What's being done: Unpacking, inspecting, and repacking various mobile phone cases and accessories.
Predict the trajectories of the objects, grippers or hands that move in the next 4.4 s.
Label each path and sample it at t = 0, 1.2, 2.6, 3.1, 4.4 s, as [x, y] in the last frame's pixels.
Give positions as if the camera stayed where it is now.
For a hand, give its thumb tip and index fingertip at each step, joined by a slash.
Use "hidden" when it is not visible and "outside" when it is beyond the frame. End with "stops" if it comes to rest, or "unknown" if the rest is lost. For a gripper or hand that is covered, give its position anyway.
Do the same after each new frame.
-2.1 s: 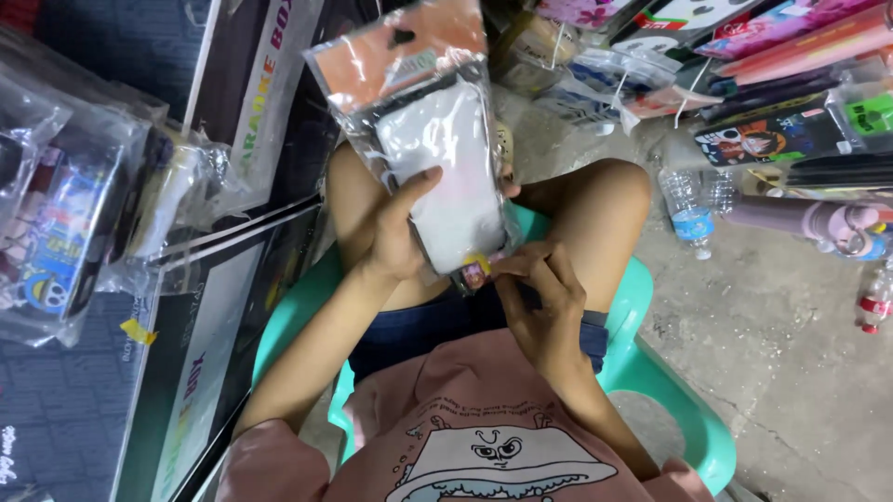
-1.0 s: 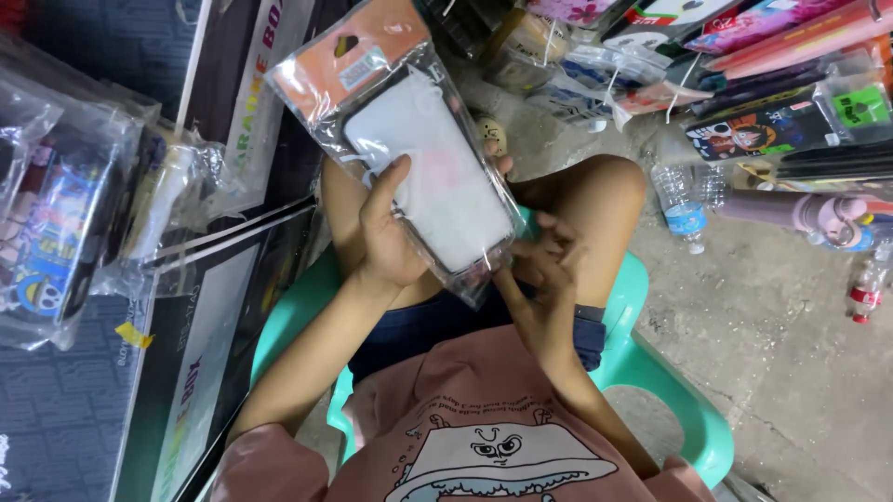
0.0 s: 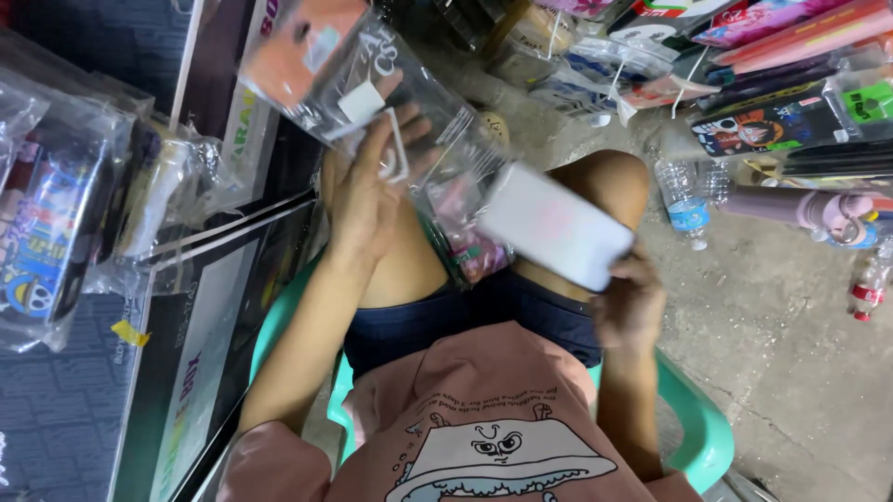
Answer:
clear plastic bag with orange header: [384, 132] [427, 310] stops
black-edged SpongeBob phone case: [555, 227] [467, 214] stops
white foam sheet: [555, 226] [471, 210] [517, 210] [548, 220] [546, 222]
pink and green wipe packets: hidden hidden [475, 224] [479, 225] [519, 229]
left hand: [381, 123]/[393, 86] [426, 162]/[504, 190] [431, 155]/[502, 160] [429, 148]/[505, 156] [445, 169]/[504, 161]
right hand: [611, 266]/[613, 234] [460, 287]/[484, 218] [513, 280]/[519, 215] [591, 285]/[560, 196] [517, 244]/[541, 196]

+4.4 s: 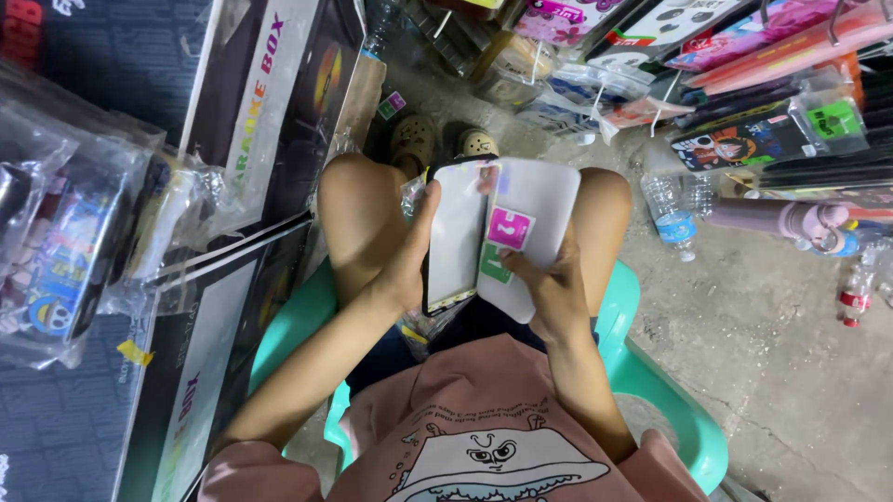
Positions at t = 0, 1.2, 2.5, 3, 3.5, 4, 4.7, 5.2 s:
black-edged SpongeBob phone case: [458, 234] [455, 245] [447, 231] [454, 252] [476, 231] [471, 229] [461, 221] [475, 223]
white foam sheet: [530, 237] [520, 242] [560, 249] [627, 232] [558, 242] [557, 236] [636, 230] [554, 233]
pink and green wipe packets: [504, 244] [515, 259] [554, 266] [615, 252] [551, 257] [545, 253] [612, 248] [494, 245]
clear glass screen protector: [460, 234] [463, 246] [496, 244] [564, 232] [486, 237] [473, 231] [461, 221] [475, 223]
white foam backing sheet: [458, 234] [456, 243] [549, 247] [561, 218] [473, 227] [471, 229] [461, 221] [475, 223]
left hand: [430, 189]/[487, 180] [428, 184]/[487, 194] [401, 168]/[491, 182] [452, 220]/[475, 193] [456, 199]/[491, 197] [477, 225]/[486, 198] [471, 223]/[477, 202] [473, 215]/[491, 200]
right hand: [502, 259]/[524, 212] [497, 259]/[506, 224] [528, 260]/[537, 218] [595, 248]/[613, 207] [528, 250]/[543, 216] [544, 247]/[588, 181] [609, 238]/[621, 194] [522, 255]/[547, 196]

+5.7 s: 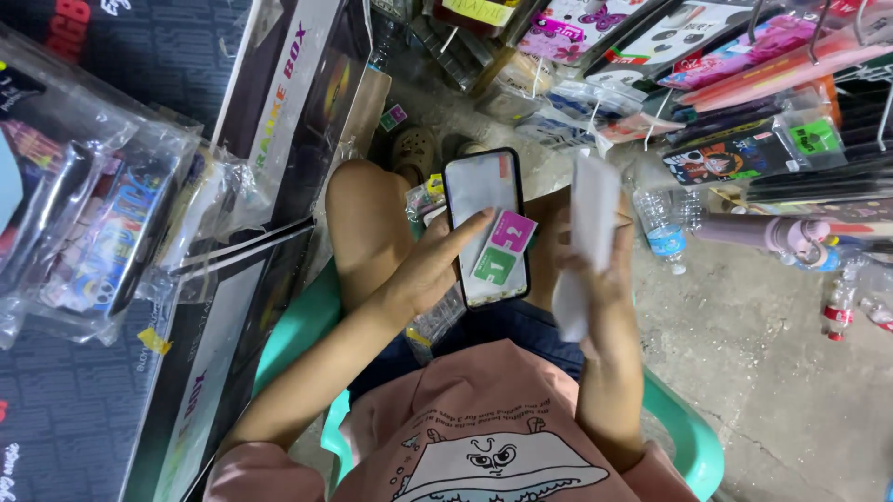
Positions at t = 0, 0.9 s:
white foam sheet: [586, 244] [513, 224]
white foam backing sheet: [488, 227] [469, 232]
left hand: [486, 215]/[502, 204] [461, 196]/[499, 194]
right hand: [568, 255]/[588, 208] [498, 254]/[546, 207]

